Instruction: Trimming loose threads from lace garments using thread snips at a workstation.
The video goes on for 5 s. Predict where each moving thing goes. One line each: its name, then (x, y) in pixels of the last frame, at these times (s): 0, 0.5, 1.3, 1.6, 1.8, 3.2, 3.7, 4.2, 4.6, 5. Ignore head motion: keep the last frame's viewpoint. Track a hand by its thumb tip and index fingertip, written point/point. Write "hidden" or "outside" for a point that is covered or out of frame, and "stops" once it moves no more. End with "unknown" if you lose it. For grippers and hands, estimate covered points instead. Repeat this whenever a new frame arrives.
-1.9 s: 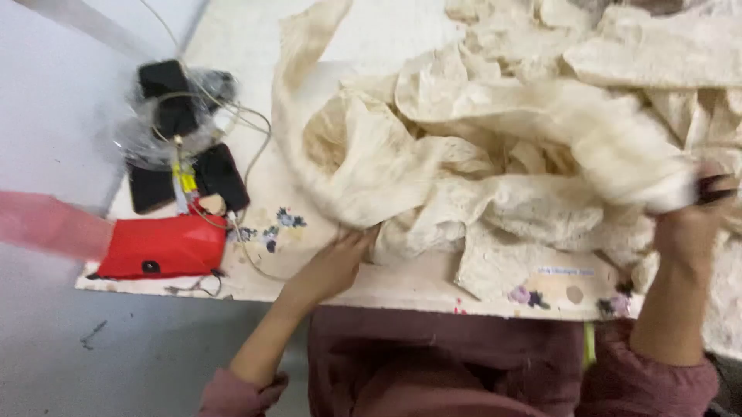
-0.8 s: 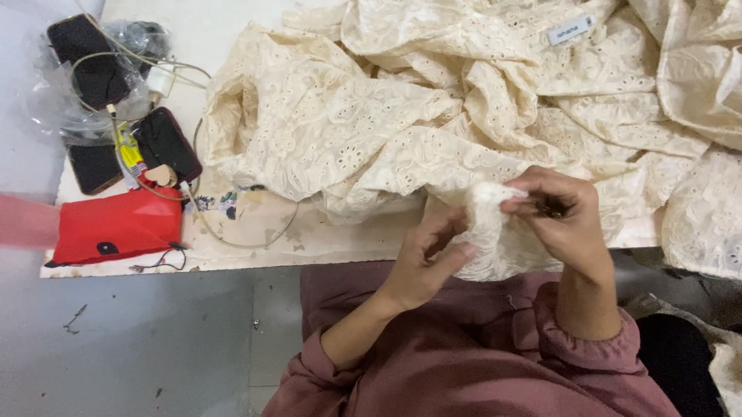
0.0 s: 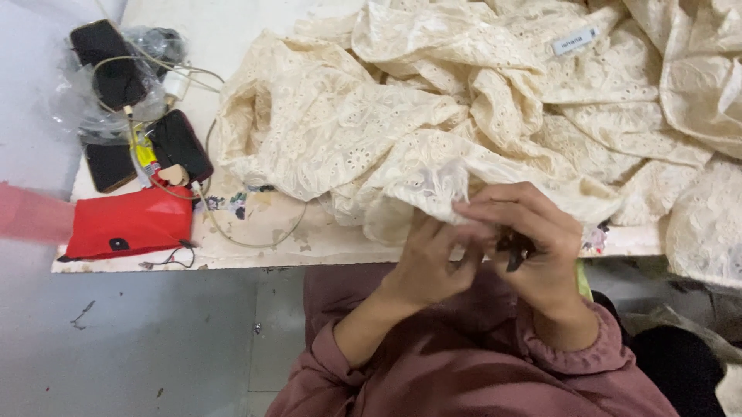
cream lace garment: (388, 139) (381, 135) (379, 119) (397, 128) (395, 125) (396, 109) (394, 108) (396, 113) (396, 115) (399, 109)
black thread snips: (515, 248) (481, 239) (563, 141) (527, 220) (508, 229) (554, 200) (551, 195) (576, 159) (551, 166) (549, 195)
left hand: (482, 246)/(487, 236) (479, 163)/(488, 181) (419, 168)/(405, 204) (459, 234)/(470, 226) (459, 239)/(471, 225) (464, 193)/(495, 188) (486, 163)/(480, 182) (485, 183)/(487, 173) (488, 187)/(488, 174) (495, 164)/(506, 165)
right hand: (468, 219)/(462, 205) (469, 205)/(460, 203) (550, 169)/(542, 116) (487, 192)/(505, 168) (483, 193)/(493, 185) (505, 186)/(537, 149) (524, 177)/(543, 165) (559, 166)/(589, 139) (537, 177)/(555, 155) (534, 179)/(553, 154)

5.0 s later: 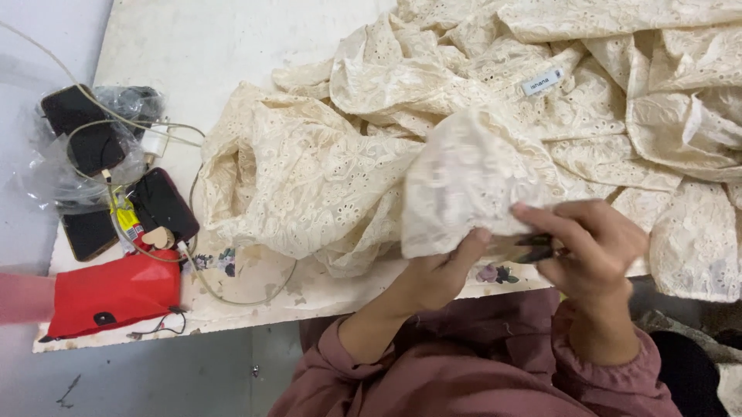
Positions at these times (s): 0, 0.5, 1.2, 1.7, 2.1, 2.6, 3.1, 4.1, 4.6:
cream lace garment: (383, 174) (364, 183) (377, 173) (376, 172) (373, 175) (372, 181) (372, 182) (367, 188) (380, 189)
black thread snips: (539, 248) (565, 220) (549, 233) (531, 221) (523, 227) (503, 236) (506, 237) (541, 230) (603, 206)
left hand: (484, 230)/(494, 223) (482, 218)/(445, 158) (504, 228)/(492, 203) (492, 228)/(461, 213) (493, 234)/(466, 216) (493, 243)/(471, 224) (498, 252)/(486, 225) (466, 219)/(430, 205) (417, 218)/(445, 221)
right hand: (522, 230)/(538, 209) (526, 215)/(523, 218) (511, 218)/(510, 216) (526, 230)/(539, 212) (516, 233)/(525, 222) (501, 250)/(510, 226) (508, 247)/(518, 232) (500, 217)/(507, 220) (575, 193)/(572, 194)

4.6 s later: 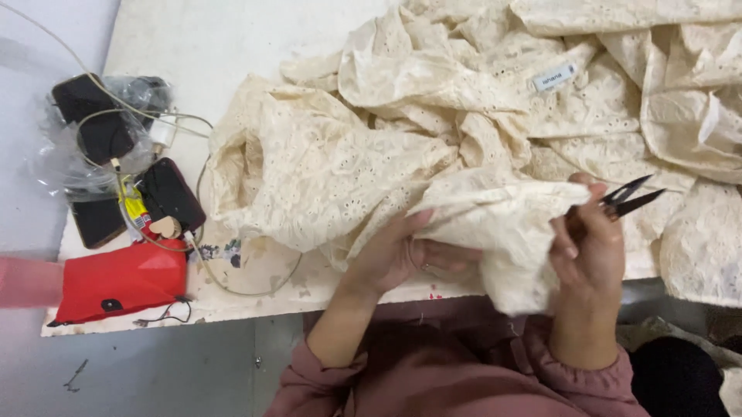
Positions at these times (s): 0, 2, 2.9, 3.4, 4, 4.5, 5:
cream lace garment: (388, 180) (350, 176) (367, 175) (338, 157) (371, 164) (366, 107) (356, 151)
black thread snips: (617, 203) (416, 235) (506, 172) (592, 113) (435, 191) (435, 114) (474, 125)
left hand: (424, 210)/(453, 214) (276, 221)/(279, 210) (262, 212)/(213, 151) (160, 115)/(99, 27) (372, 273)/(353, 191) (350, 166)/(334, 140) (371, 256)/(367, 263)
right hand: (589, 188)/(585, 190) (424, 237)/(411, 218) (677, 147)/(685, 97) (560, 99)/(558, 91) (431, 187)/(411, 170) (429, 117)/(427, 99) (449, 112)/(447, 110)

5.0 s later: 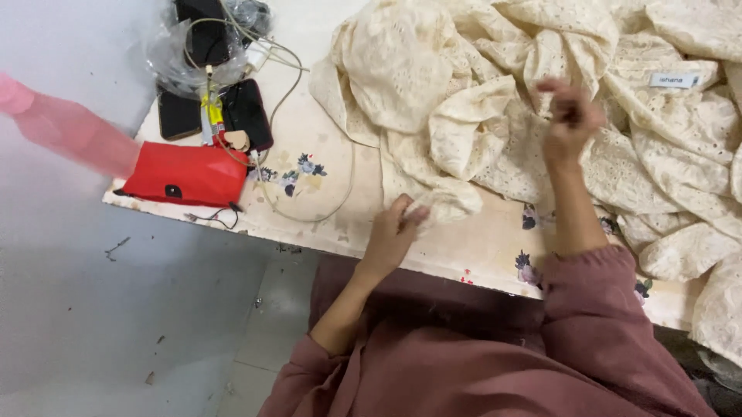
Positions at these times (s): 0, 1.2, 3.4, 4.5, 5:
cream lace garment: (446, 104) (465, 115) (464, 113) (457, 114) (455, 116)
black thread snips: (568, 114) (579, 248) (527, 276) (531, 237) (517, 240)
left hand: (428, 209)/(419, 217) (410, 202)/(414, 193) (465, 240)/(466, 247) (453, 251)/(460, 242) (457, 251)/(443, 260)
right hand: (547, 94)/(545, 92) (541, 218)/(554, 220) (491, 246)/(504, 232) (515, 246)/(526, 228) (504, 249)/(510, 232)

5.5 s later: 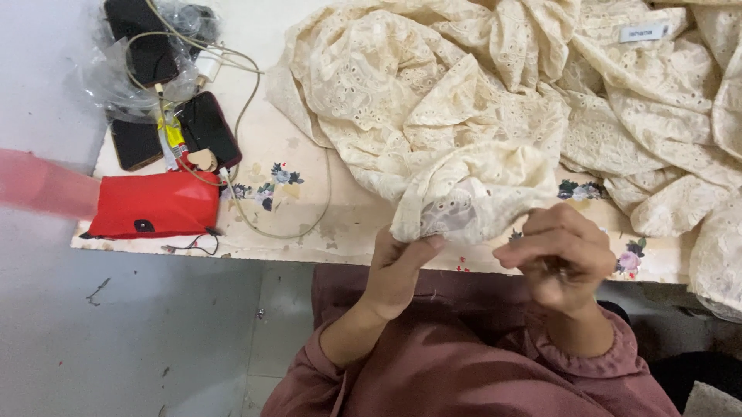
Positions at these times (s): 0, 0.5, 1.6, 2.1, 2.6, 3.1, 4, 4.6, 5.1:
black thread snips: (554, 266) (526, 227) (508, 226) (508, 228) (545, 222) (567, 224) (556, 265) (515, 230) (494, 227)
left hand: (443, 235)/(454, 215) (464, 242)/(466, 237) (465, 233)/(463, 239) (470, 237)/(466, 238) (394, 192)/(391, 188) (485, 240)/(497, 226) (484, 235)/(480, 225) (478, 229)/(480, 226) (472, 230)/(474, 221)
right hand: (520, 243)/(506, 252) (515, 238)/(540, 215) (494, 235)/(501, 219) (504, 235)/(511, 223) (509, 225)/(504, 235) (529, 222)/(520, 241) (511, 249)/(514, 245) (503, 232)/(510, 218) (493, 232)/(499, 217)

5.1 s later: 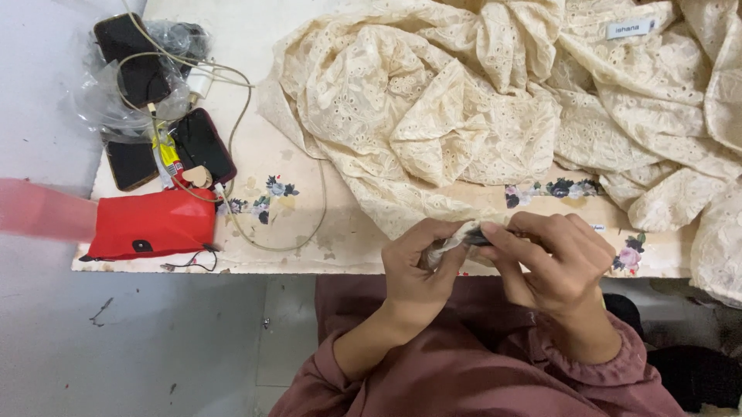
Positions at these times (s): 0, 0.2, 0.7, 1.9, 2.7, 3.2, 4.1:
cream lace garment: (420, 118) (417, 119) (416, 130) (421, 132) (398, 121) (429, 125) (415, 118)
black thread snips: (485, 236) (478, 236) (560, 231) (591, 275) (562, 202) (547, 232) (570, 235)
left hand: (463, 240)/(465, 230) (461, 238)/(463, 224) (409, 212)/(403, 222) (362, 250)/(372, 269) (383, 182)/(368, 146) (454, 247)/(449, 220) (480, 232)/(469, 177)
right hand: (484, 242)/(489, 227) (476, 243)/(482, 228) (527, 230)/(521, 231) (573, 239)/(572, 244) (543, 189)/(541, 184) (528, 234)/(545, 204) (527, 222)/(539, 218)

